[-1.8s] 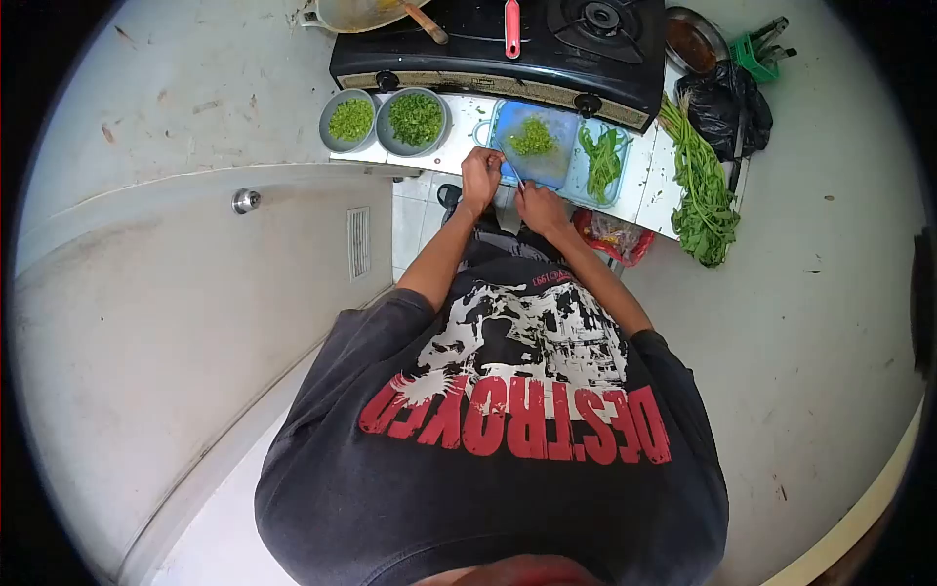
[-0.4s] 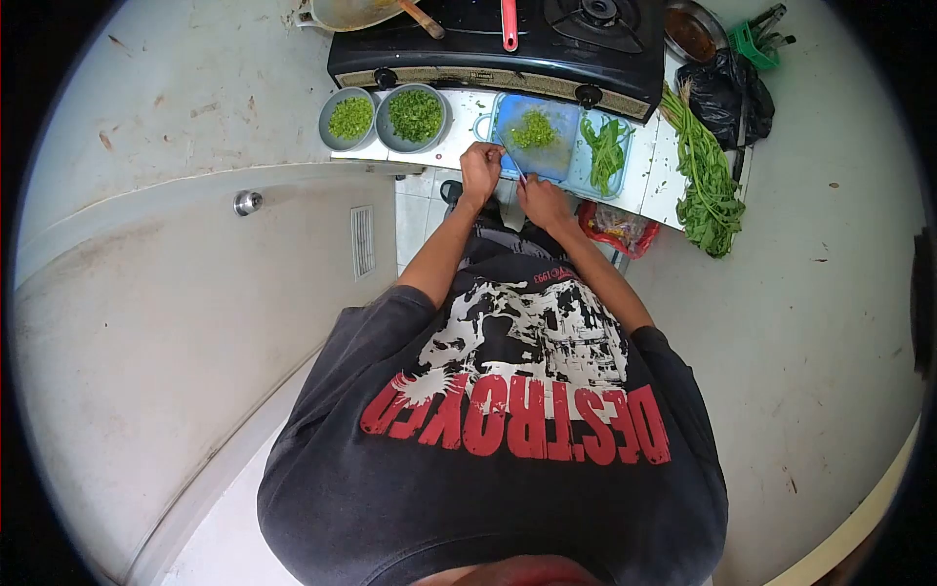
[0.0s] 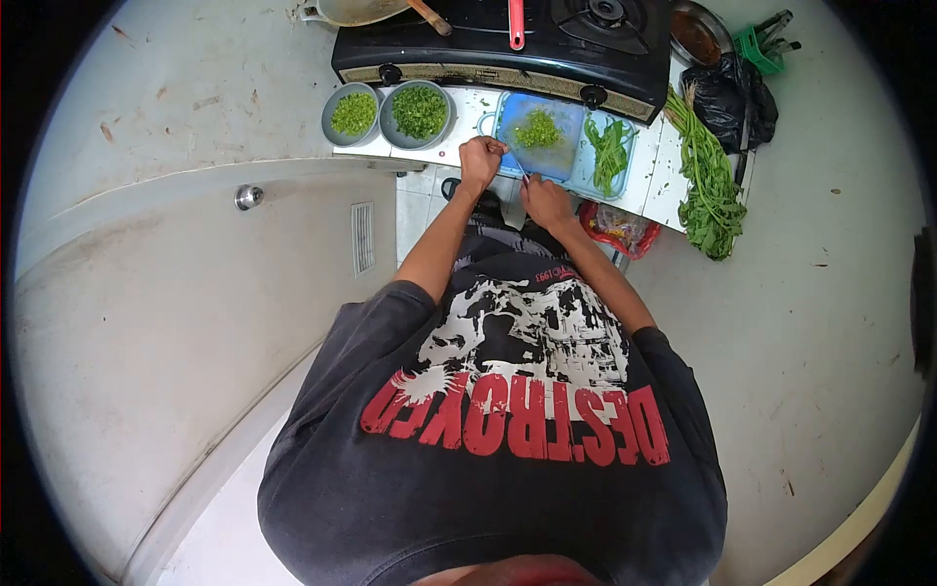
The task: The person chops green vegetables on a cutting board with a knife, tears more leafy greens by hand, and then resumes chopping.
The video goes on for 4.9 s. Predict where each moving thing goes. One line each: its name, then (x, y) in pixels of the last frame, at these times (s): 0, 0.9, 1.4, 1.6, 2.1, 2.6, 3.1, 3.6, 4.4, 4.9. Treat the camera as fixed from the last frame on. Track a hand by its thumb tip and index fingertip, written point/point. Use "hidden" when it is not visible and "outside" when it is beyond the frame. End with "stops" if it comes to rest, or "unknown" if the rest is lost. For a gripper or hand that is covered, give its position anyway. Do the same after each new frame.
left hand: (501, 148)/(502, 147) (499, 148)/(502, 149) (497, 149)/(501, 147) (496, 147)/(500, 147) (496, 149)/(501, 149) (497, 149)/(500, 148) (497, 151)/(500, 149) (496, 149)/(499, 149) (496, 146)/(500, 142) (476, 147)/(481, 141)

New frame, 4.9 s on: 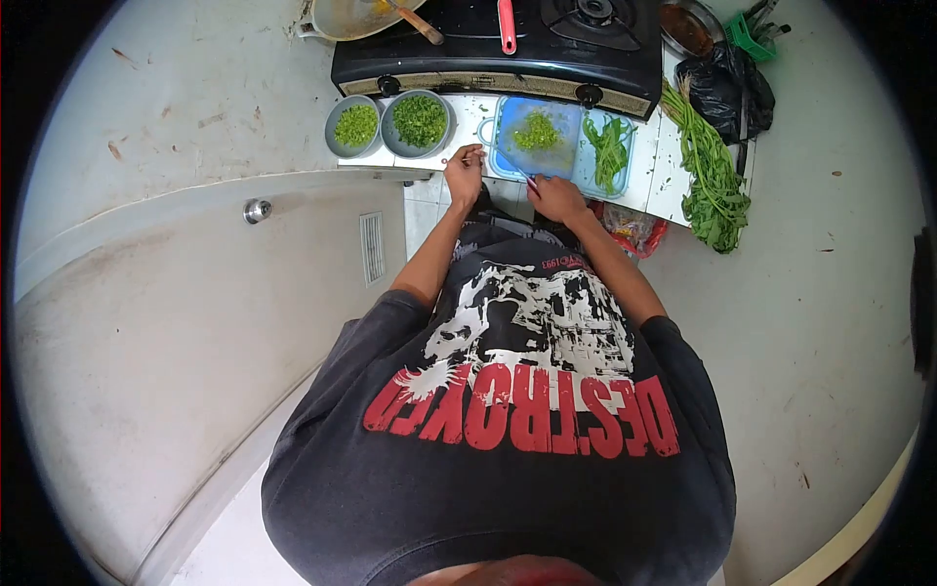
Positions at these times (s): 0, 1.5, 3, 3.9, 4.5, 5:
red-handled kitchen knife: (523, 174) (530, 167) (640, 153) (602, 157) (445, 98) (360, 106)
blue cutting board tray: (562, 146) (562, 146) (564, 151) (502, 177) (382, 162) (357, 152)
pile of chopped green stems: (536, 133) (536, 133) (536, 133) (470, 172) (353, 166) (332, 159)
left hand: (476, 153)/(481, 146) (500, 164)/(531, 156) (502, 130)/(479, 120) (415, 176)/(418, 170) (322, 183)/(328, 181) (298, 180)/(304, 179)
right hand: (529, 190)/(540, 187) (527, 190)/(540, 200) (628, 164)/(633, 171) (584, 173)/(590, 171) (434, 122)/(442, 115) (367, 116)/(384, 109)

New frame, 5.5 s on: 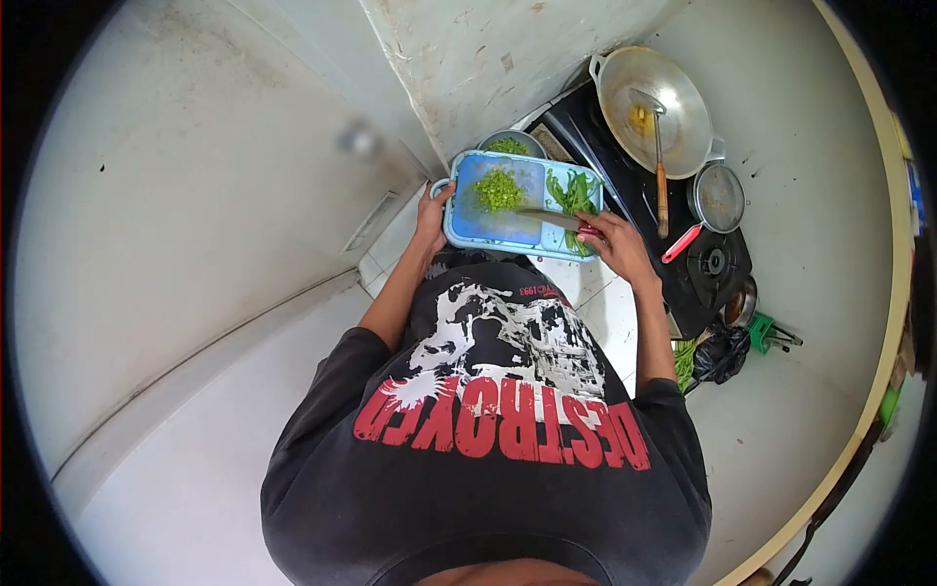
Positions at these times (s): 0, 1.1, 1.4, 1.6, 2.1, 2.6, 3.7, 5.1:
red-handled kitchen knife: (562, 220) (542, 165) (545, 154) (544, 173) (518, 217) (522, 198) (514, 197) (543, 167)
pile of chopped green stems: (498, 190) (494, 173) (493, 181) (493, 181) (492, 178) (489, 173) (506, 135) hidden
right hand: (583, 239)/(581, 215) (567, 180)/(559, 161) (568, 169)/(563, 151) (569, 191)/(562, 172) (545, 232)/(538, 214) (546, 216)/(541, 196) (534, 213)/(532, 197) (563, 179)/(563, 169)

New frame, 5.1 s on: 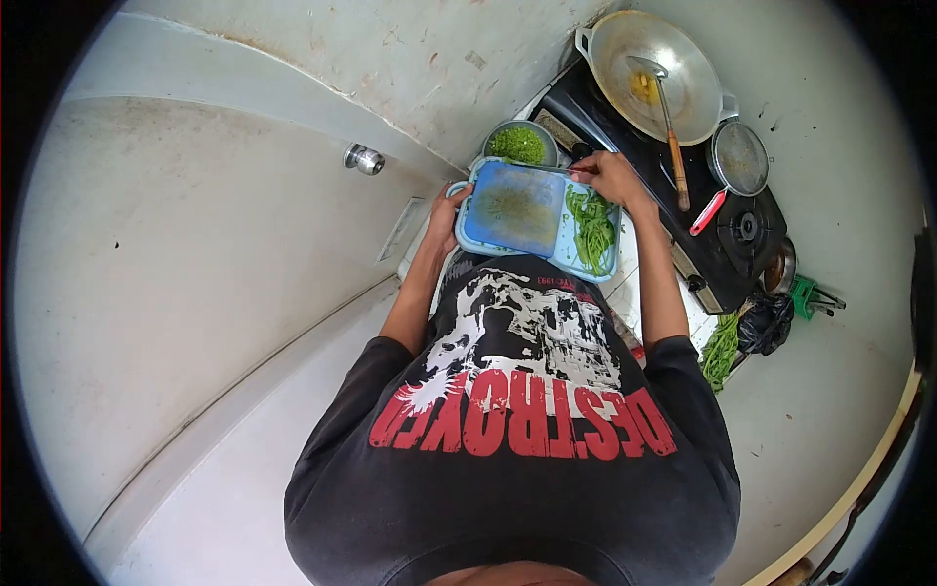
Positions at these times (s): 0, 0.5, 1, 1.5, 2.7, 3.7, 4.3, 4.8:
red-handled kitchen knife: (556, 170) (579, 170) (553, 153) (596, 172) (557, 147) (648, 322) (695, 385) (729, 356)
blue cutting board tray: (537, 217) (534, 215) (543, 215) (531, 212) (537, 216) (555, 289) (619, 309) (639, 311)
left hand: (470, 184)/(472, 184) (467, 183)/(469, 183) (475, 182)/(478, 180) (458, 182)/(462, 181) (470, 182)/(472, 181) (519, 236)/(521, 225) (618, 275)/(610, 259) (637, 277)/(625, 263)
right hand: (578, 179)/(577, 168) (597, 178)/(599, 168) (563, 164)/(566, 154) (613, 182)/(615, 172) (563, 157)/(566, 147) (622, 332)/(618, 330) (661, 368)/(652, 370) (690, 348)/(683, 352)

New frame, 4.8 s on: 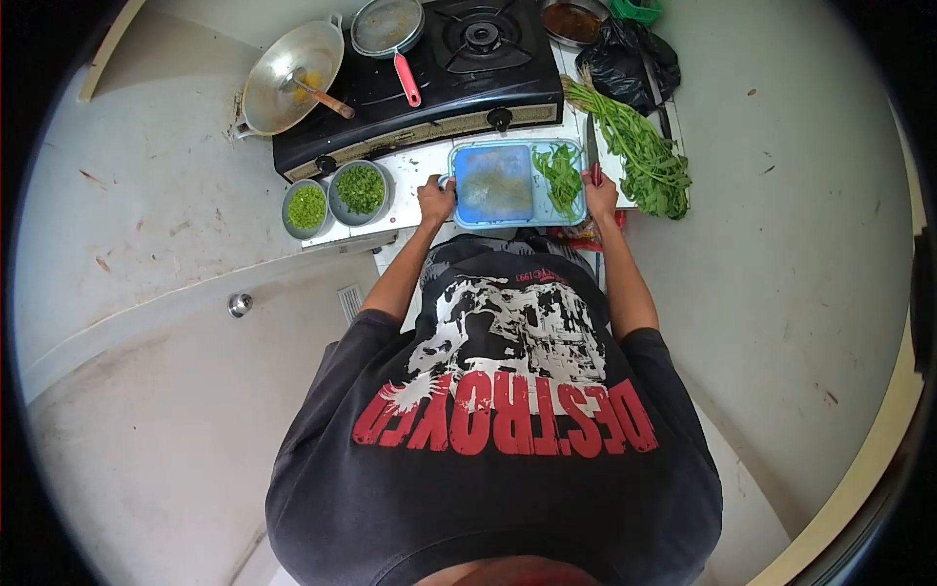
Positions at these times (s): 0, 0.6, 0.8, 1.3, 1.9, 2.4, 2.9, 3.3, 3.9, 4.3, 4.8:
red-handled kitchen knife: (593, 152) (600, 155) (604, 161) (521, 216) (483, 222) (539, 236) stops
blue cutting board tray: (517, 183) (520, 179) (522, 177) (525, 177) (545, 168) stops
leafy green stalk: hidden hidden hidden hidden hidden (579, 186) (587, 186) (598, 178) (619, 168) (620, 162) (617, 145)
left hand: (455, 178)/(441, 177) (458, 179)/(445, 176) (459, 177)/(444, 173) (473, 204)/(460, 182) (476, 217)/(478, 194) (557, 201)/(562, 192) (580, 200)/(583, 193) (576, 167)/(575, 161) (611, 161)/(611, 153) stops
right hand: (582, 170)/(586, 177) (586, 163)/(593, 169) (592, 168)/(595, 173) (548, 214)/(545, 194) (524, 212)/(519, 198) (600, 210)/(602, 202) (602, 206)/(600, 200) (622, 191)/(623, 184) (634, 167)/(634, 150) (632, 154)/(629, 142) (639, 128)/(637, 117)

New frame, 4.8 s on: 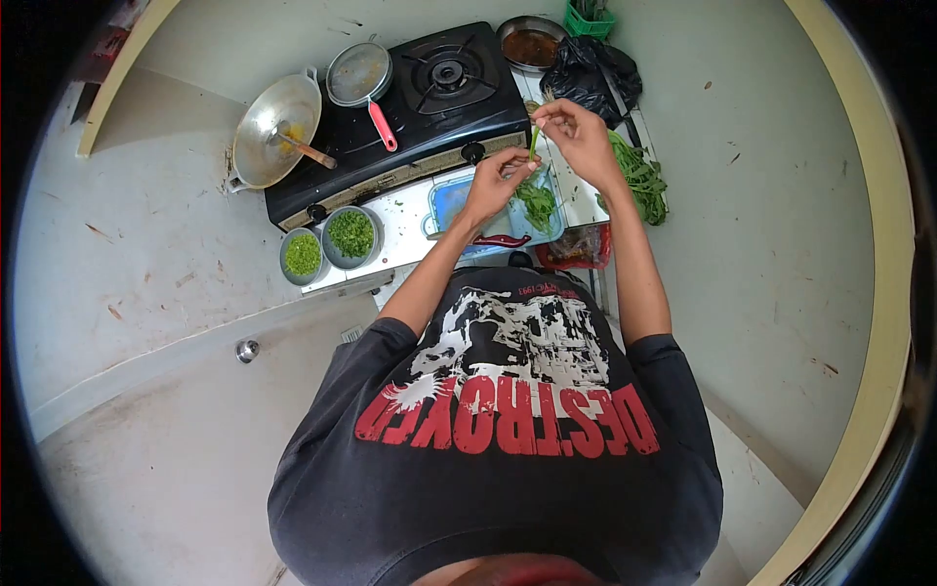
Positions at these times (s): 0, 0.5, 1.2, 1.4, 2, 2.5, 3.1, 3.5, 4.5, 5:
red-handled kitchen knife: (479, 239) (479, 239) (479, 239) (479, 239) (467, 233) (524, 209) (501, 225) (497, 225) (490, 221) (489, 226)
leafy green stalk: (533, 149) (541, 156) (519, 158) (504, 169) (402, 237) (432, 207) (460, 206) (462, 206) (428, 217) (428, 216)
left hand: (535, 168)/(536, 160) (546, 198)/(545, 175) (520, 165)/(528, 163) (504, 173)/(513, 171) (403, 230)/(413, 230) (444, 202)/(446, 197) (466, 208)/(467, 203) (470, 206)/(472, 198) stops
right hand: (541, 123)/(539, 117) (557, 118)/(555, 110) (528, 148)/(523, 134) (516, 150)/(510, 140) (497, 244)/(493, 230) (537, 233)/(541, 227) (500, 243)/(510, 245) (492, 246)/(505, 253) (484, 240)/(499, 244) (483, 246)/(498, 250)

